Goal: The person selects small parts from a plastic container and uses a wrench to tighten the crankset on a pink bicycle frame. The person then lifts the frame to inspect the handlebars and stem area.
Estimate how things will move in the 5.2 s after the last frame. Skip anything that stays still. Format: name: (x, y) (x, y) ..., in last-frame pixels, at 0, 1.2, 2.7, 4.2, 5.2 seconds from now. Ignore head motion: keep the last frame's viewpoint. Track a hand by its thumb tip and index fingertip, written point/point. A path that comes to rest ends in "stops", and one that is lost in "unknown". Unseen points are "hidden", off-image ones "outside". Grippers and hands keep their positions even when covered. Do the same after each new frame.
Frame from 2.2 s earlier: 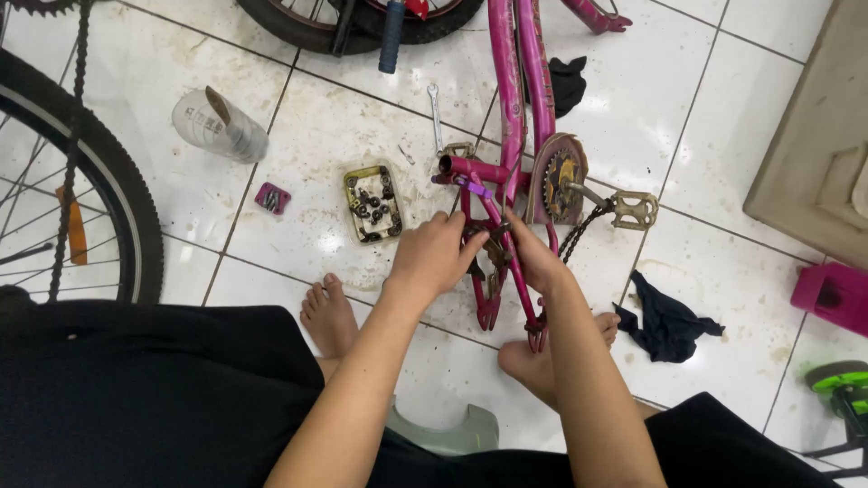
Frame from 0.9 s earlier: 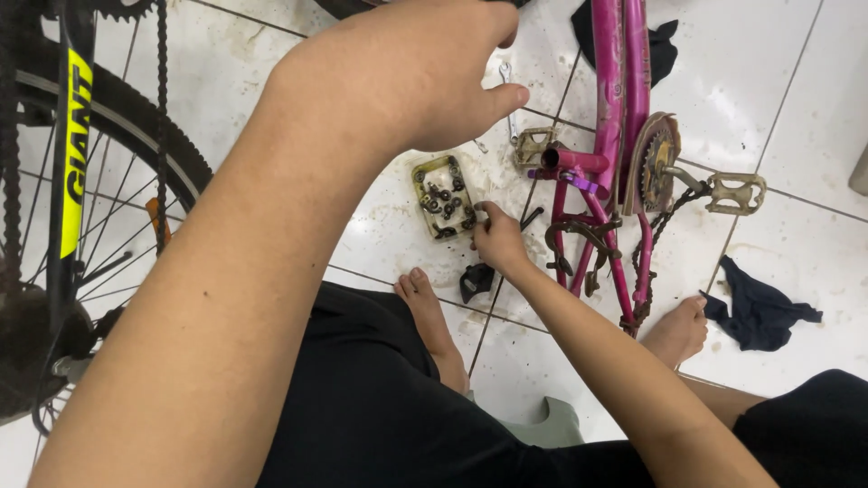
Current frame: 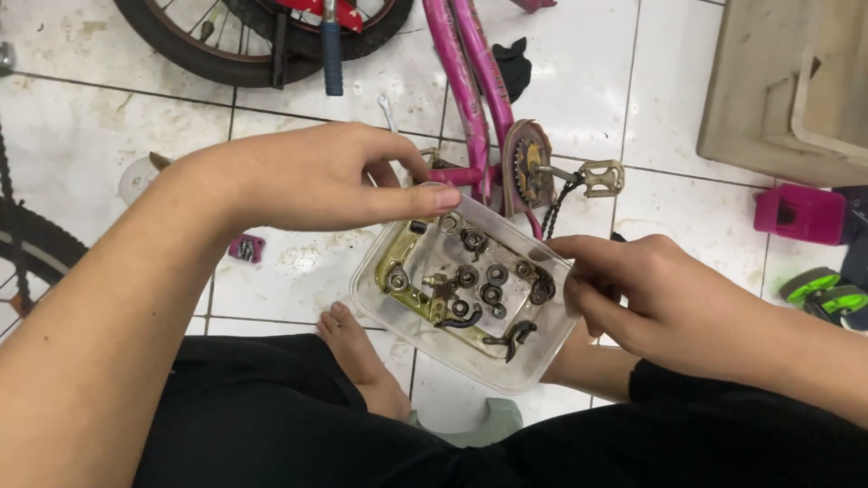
clear plastic container of small parts: (465, 289) (568, 297) (560, 300) stops
left hand: (460, 202)/(427, 199) (545, 185)/(488, 232) (544, 181)/(474, 218) (538, 174)/(481, 222) (547, 178)/(504, 243)
right hand: (573, 288)/(530, 261) (628, 289)/(559, 243) (607, 281)/(571, 263) (584, 296)/(573, 261) (540, 305)/(534, 293)

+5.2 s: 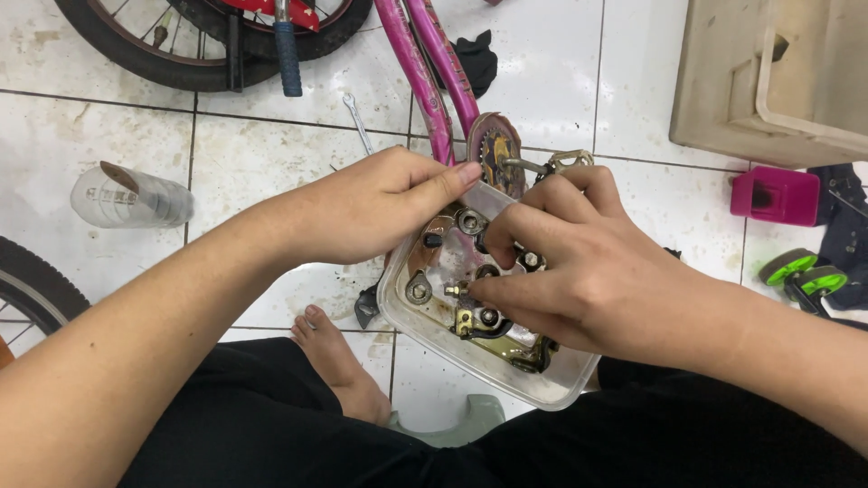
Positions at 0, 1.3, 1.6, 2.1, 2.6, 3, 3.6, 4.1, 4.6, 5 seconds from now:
clear plastic container of small parts: (488, 296) (491, 290) (491, 291) (489, 288) (486, 286) (473, 261) (310, 241) (266, 220) (298, 238) (297, 232)
small dark nut: hidden hidden hidden hidden hidden (544, 237) (584, 240) (607, 253) (631, 242) (639, 245)
left hand: (482, 169)/(444, 238) (484, 169)/(431, 231) (484, 169)/(418, 221) (476, 163)/(422, 224) (478, 167)/(418, 222) (441, 150)/(427, 214) (254, 233)/(271, 231) (227, 244)/(239, 243) (266, 257)/(275, 257) (262, 249)/(251, 260)
right hand: (482, 299)/(474, 288) (535, 291)/(518, 279) (535, 297)/(510, 280) (536, 298)/(526, 284) (542, 304)/(522, 290) (553, 252)/(535, 227) (593, 267)/(577, 230) (615, 275)/(604, 254) (639, 261)/(629, 248) (642, 265)/(629, 246)

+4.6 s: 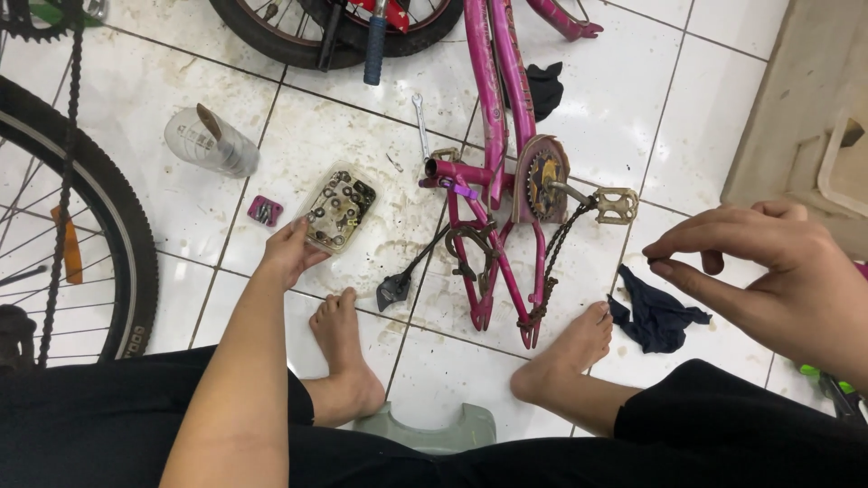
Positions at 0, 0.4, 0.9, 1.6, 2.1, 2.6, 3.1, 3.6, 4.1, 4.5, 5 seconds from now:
pink bicycle frame: (506, 149) (506, 149) (506, 149) (512, 147) (509, 147) (515, 151) (550, 150) (576, 162) (593, 177) (598, 185) (601, 186)
small dark nut: (656, 259) (663, 259) (658, 299) (629, 339) (592, 338) (592, 342) (603, 337) (615, 334) (614, 341) (555, 313) (562, 292)
left hand: (306, 218)/(314, 221) (304, 210)/(292, 219) (396, 199)/(403, 198) (466, 169)/(481, 179) (453, 152)/(477, 156) (472, 165)/(496, 157) (508, 158)/(542, 163) (553, 193)/(580, 196) (565, 198)/(589, 219) (576, 205)/(595, 224) (586, 211)/(600, 224)
right hand: (660, 279)/(653, 264) (662, 280)/(653, 259) (671, 317)/(648, 296) (637, 353)/(616, 337) (596, 351)/(583, 342) (594, 353)/(586, 349) (607, 347)/(595, 340) (618, 342)/(606, 333) (616, 351)/(606, 336) (555, 322)/(561, 306) (560, 294)/(566, 289)

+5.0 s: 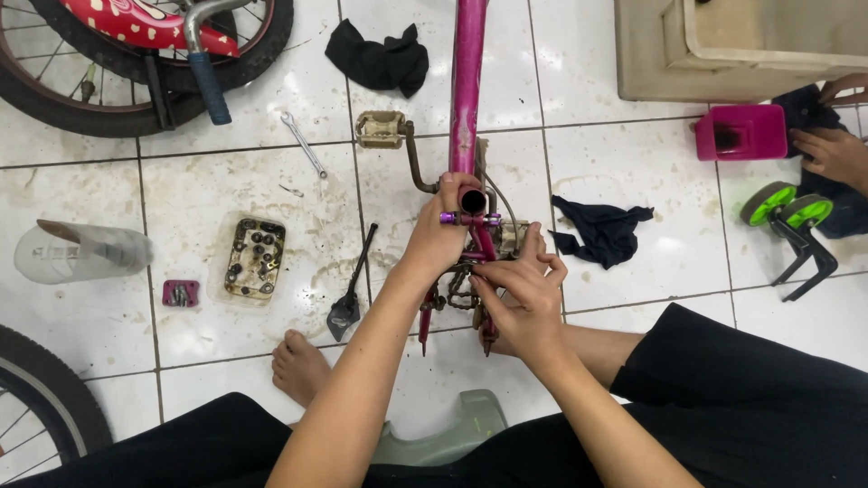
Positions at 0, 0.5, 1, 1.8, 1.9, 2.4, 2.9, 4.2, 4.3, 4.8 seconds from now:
left hand: (461, 182)/(485, 186) (467, 168)/(500, 182) (475, 160)/(499, 179) (473, 160)/(498, 178) stops
right hand: (471, 272)/(473, 267) (479, 271)/(479, 264) (477, 266)/(475, 266) (472, 265)/(475, 264) (472, 264)/(477, 266) (467, 268)/(478, 262) (467, 271)/(475, 263) (459, 298)/(469, 263) (474, 287)/(490, 296) (461, 297)/(477, 271)

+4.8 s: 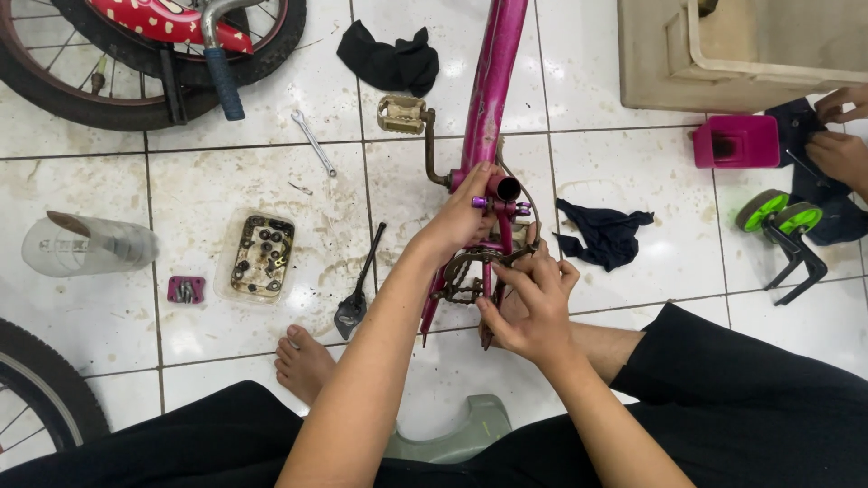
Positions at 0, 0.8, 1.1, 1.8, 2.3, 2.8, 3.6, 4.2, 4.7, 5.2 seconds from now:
pink bicycle frame: (480, 141) (471, 131) (472, 125) (487, 135) (478, 147) (482, 145) (487, 141) (491, 138) stops
silver wrench: (315, 144) (315, 144) (324, 133) (278, 159) (531, 284) (504, 285) (512, 269) (517, 270) (524, 272) (515, 280)
left hand: (486, 159)/(509, 180) (448, 126)/(454, 127) (347, 103)/(365, 109) (416, 122)/(444, 132) (466, 159)/(496, 183) (473, 161)/(501, 185) (479, 157)/(505, 180) (485, 160)/(514, 179) (495, 172)/(518, 186) (495, 175)/(514, 187)
right hand: (477, 297)/(493, 271) (342, 168)/(310, 145) (344, 135)/(319, 141) (256, 153)/(242, 140) (527, 274)/(524, 274) (498, 284)/(503, 295) (498, 273)/(527, 261) (525, 275)/(542, 266) (527, 278)/(549, 294) (518, 288)/(532, 310)

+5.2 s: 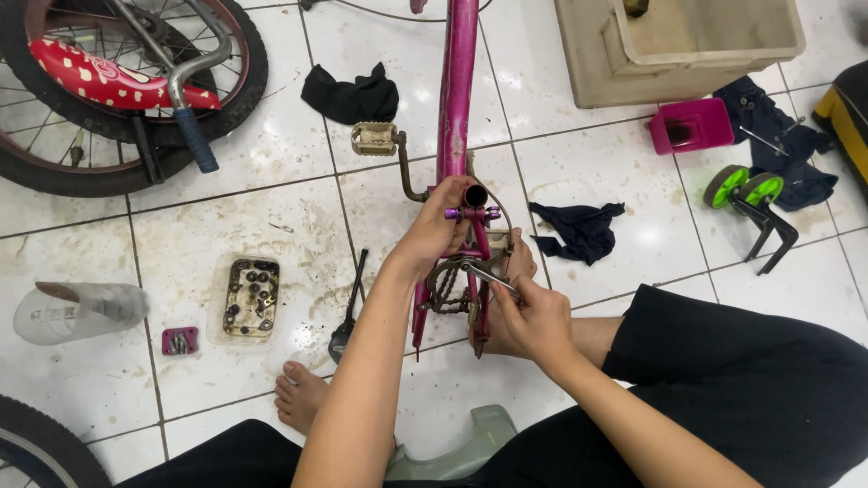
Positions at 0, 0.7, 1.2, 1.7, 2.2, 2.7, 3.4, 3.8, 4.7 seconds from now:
silver wrench: (492, 281) (481, 291) (491, 286) (488, 295) (486, 286) (476, 297) (468, 303) (467, 302) (458, 298)
left hand: (456, 184)/(477, 193) (461, 201)/(481, 194) (457, 182)/(479, 191) (441, 173)/(484, 179) (495, 221)/(484, 190) stops
right hand: (497, 287)/(513, 307) (484, 296)/(494, 328) (490, 288)/(498, 313) (503, 287)/(494, 334) (467, 298)/(519, 223) (447, 334)/(478, 305) (438, 332)/(480, 294) (451, 352)/(458, 340) (424, 335)/(432, 351)

